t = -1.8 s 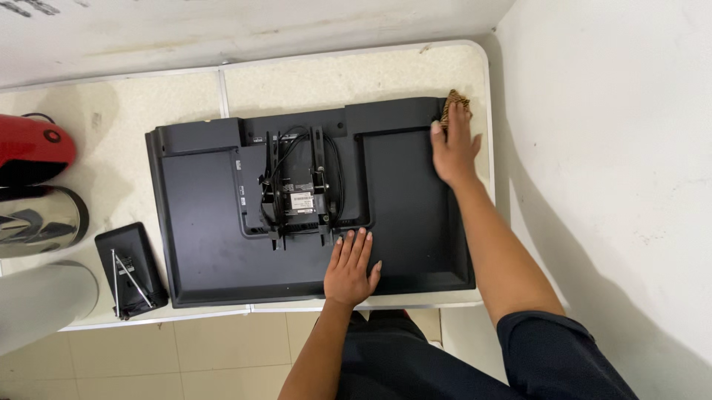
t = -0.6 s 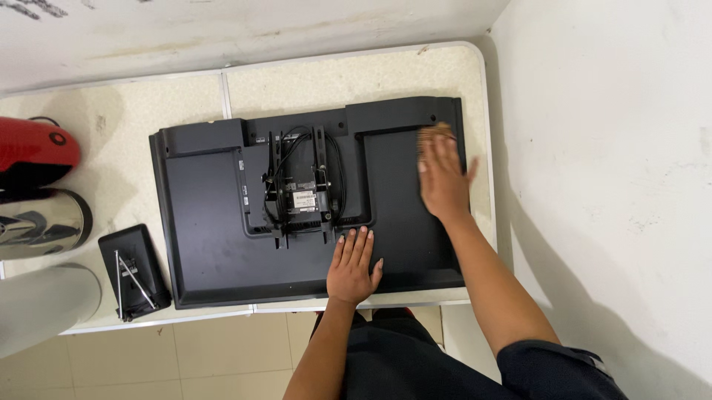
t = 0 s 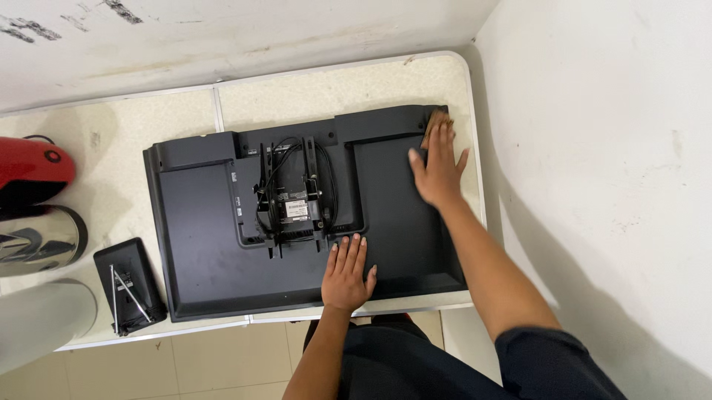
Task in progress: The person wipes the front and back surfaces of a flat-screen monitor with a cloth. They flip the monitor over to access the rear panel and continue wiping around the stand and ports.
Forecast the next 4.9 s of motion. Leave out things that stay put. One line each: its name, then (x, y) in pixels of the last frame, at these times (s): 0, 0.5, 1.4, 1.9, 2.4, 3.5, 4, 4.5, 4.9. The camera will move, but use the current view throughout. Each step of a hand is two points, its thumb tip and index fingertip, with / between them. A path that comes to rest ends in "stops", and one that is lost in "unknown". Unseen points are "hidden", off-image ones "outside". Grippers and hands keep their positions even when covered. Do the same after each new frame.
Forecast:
brown patterned cloth: (436, 126) (397, 202) (362, 245) (250, 259) (247, 232) (227, 232) (211, 193) (167, 183) (173, 146)
left hand: (374, 267)/(363, 241) (375, 268)/(364, 241) (298, 302)/(300, 276) (248, 303)/(248, 274) (257, 259)/(252, 234) (248, 249)/(227, 228) (226, 210)/(212, 188) (178, 194)/(167, 177) (183, 156)/(174, 137)
right hand: (411, 152)/(437, 126) (384, 231)/(393, 206) (340, 269)/(352, 246) (258, 286)/(251, 265) (294, 286)/(299, 269) (294, 278)/(301, 262) stops

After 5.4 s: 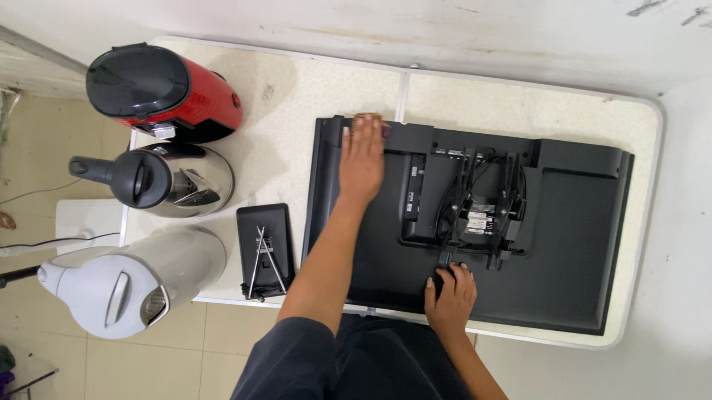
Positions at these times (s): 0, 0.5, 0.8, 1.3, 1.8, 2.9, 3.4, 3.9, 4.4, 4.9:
brown patterned cloth: (369, 124) (439, 141) (435, 196) (443, 170) (435, 165) (408, 209) (407, 179) (409, 179) (390, 213) (380, 168)
left hand: (377, 149)/(381, 119) (431, 164)/(446, 141) (428, 222)/(443, 198) (434, 197)/(450, 172) (428, 194)/(443, 169) (408, 228)/(413, 208) (405, 200)/(417, 175) (401, 201)/(413, 176) (389, 235)/(393, 211) (381, 195)/(390, 174)
right hand: (430, 280)/(441, 270) (433, 283)/(443, 270) (433, 286)/(443, 271) (436, 291)/(442, 272) (438, 295)/(441, 275) (439, 293)/(443, 275) (439, 292)/(445, 276) (439, 290)/(445, 275) stops

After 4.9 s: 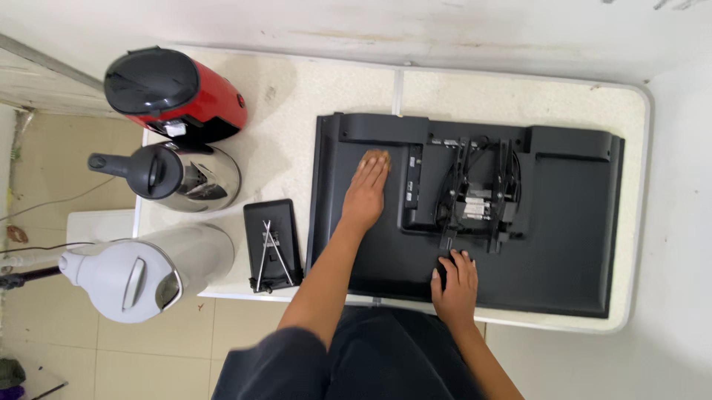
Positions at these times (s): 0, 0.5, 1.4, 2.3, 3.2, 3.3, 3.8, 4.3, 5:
brown patterned cloth: (377, 160) (327, 143) (319, 218) (318, 200) (342, 184) (336, 212) (328, 144) (327, 164) (344, 258)
left hand: (379, 186)/(386, 165) (332, 158)/(330, 138) (328, 229)/(319, 209) (326, 213)/(319, 194) (344, 204)/(345, 181) (342, 230)/(340, 208) (334, 156)/(329, 135) (331, 176)/(328, 157) (342, 278)/(349, 255)

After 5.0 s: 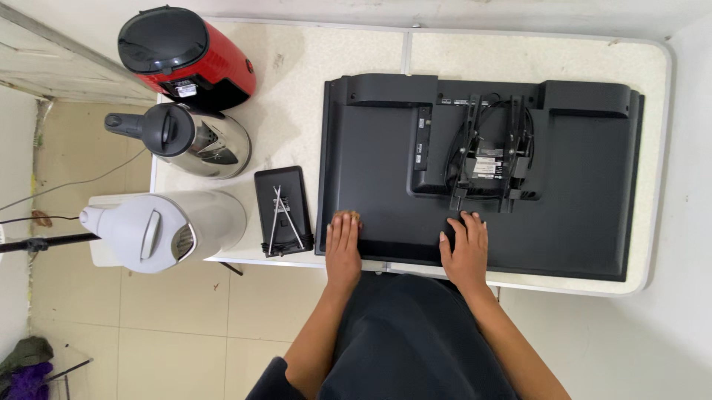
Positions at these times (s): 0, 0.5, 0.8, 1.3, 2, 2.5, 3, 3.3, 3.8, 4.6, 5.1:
brown patterned cloth: (347, 221) (363, 211) (337, 225) (350, 129) (403, 152) (392, 157) (378, 168) (362, 192) (360, 131) (337, 89) (334, 131)
left hand: (346, 241)/(352, 217) (354, 233)/(367, 208) (337, 244)/(342, 221) (352, 145)/(352, 125) (396, 176)/(406, 155) (396, 182)/(396, 157) (392, 198)/(381, 168) (380, 216)/(366, 189) (381, 157)/(365, 131) (349, 102)/(335, 85) (353, 152)/(332, 127)
right hand: (442, 236)/(451, 220) (448, 244)/(452, 224) (462, 242)/(471, 222) (458, 243)/(470, 223) (457, 240)/(470, 221) (457, 239)/(471, 221) (458, 236)/(474, 221) stops

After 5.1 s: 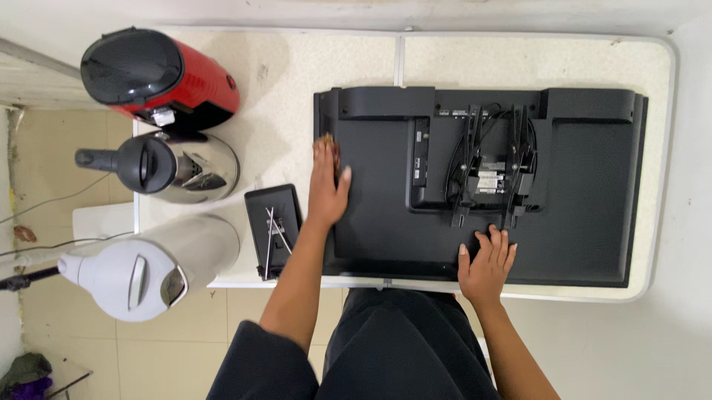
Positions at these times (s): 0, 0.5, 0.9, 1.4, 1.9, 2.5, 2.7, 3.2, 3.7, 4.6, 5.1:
brown patterned cloth: (327, 149) (339, 217) (338, 151) (333, 270) (350, 249) (428, 237) (424, 235) (368, 228) (412, 221) (436, 237) (483, 258)
left hand: (348, 170)/(325, 144) (370, 244)/(344, 215) (363, 178)/(340, 149) (359, 292)/(340, 266) (371, 276)/(356, 248) (410, 248)/(403, 225) (358, 244)/(346, 225) (331, 244)/(324, 226) (343, 240)/(329, 224) (392, 240)/(382, 219) (397, 242)/(383, 223)
right hand: (463, 248)/(480, 233) (464, 249)/(481, 232) (462, 253)/(479, 233) (462, 253)/(479, 232) (464, 259)/(475, 234) (428, 273)/(431, 246) (401, 268)/(409, 234) (362, 271)/(358, 232) (388, 258)/(401, 221) (420, 283)/(425, 249) (480, 294)/(469, 272)

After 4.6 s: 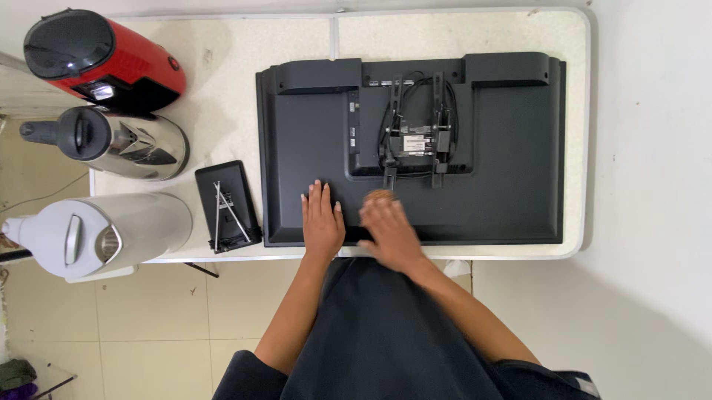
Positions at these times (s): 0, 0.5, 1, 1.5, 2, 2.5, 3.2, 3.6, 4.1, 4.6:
brown patterned cloth: (378, 201) (430, 222) (512, 195) (494, 124) (487, 139) (479, 143) (502, 57) (528, 51) (540, 55) (564, 77)
left hand: (336, 205)/(325, 186) (342, 208)/(327, 190) (388, 205)/(361, 184) (406, 212)/(366, 185) stops
right hand: (364, 245)/(369, 214) (430, 257)/(417, 235) (487, 222)/(490, 197) (485, 141)/(489, 114) (472, 151)/(483, 126) (465, 166)/(465, 142) (484, 73)/(491, 47) (514, 61)/(517, 40) (534, 63)/(534, 47) (565, 82)/(566, 68)

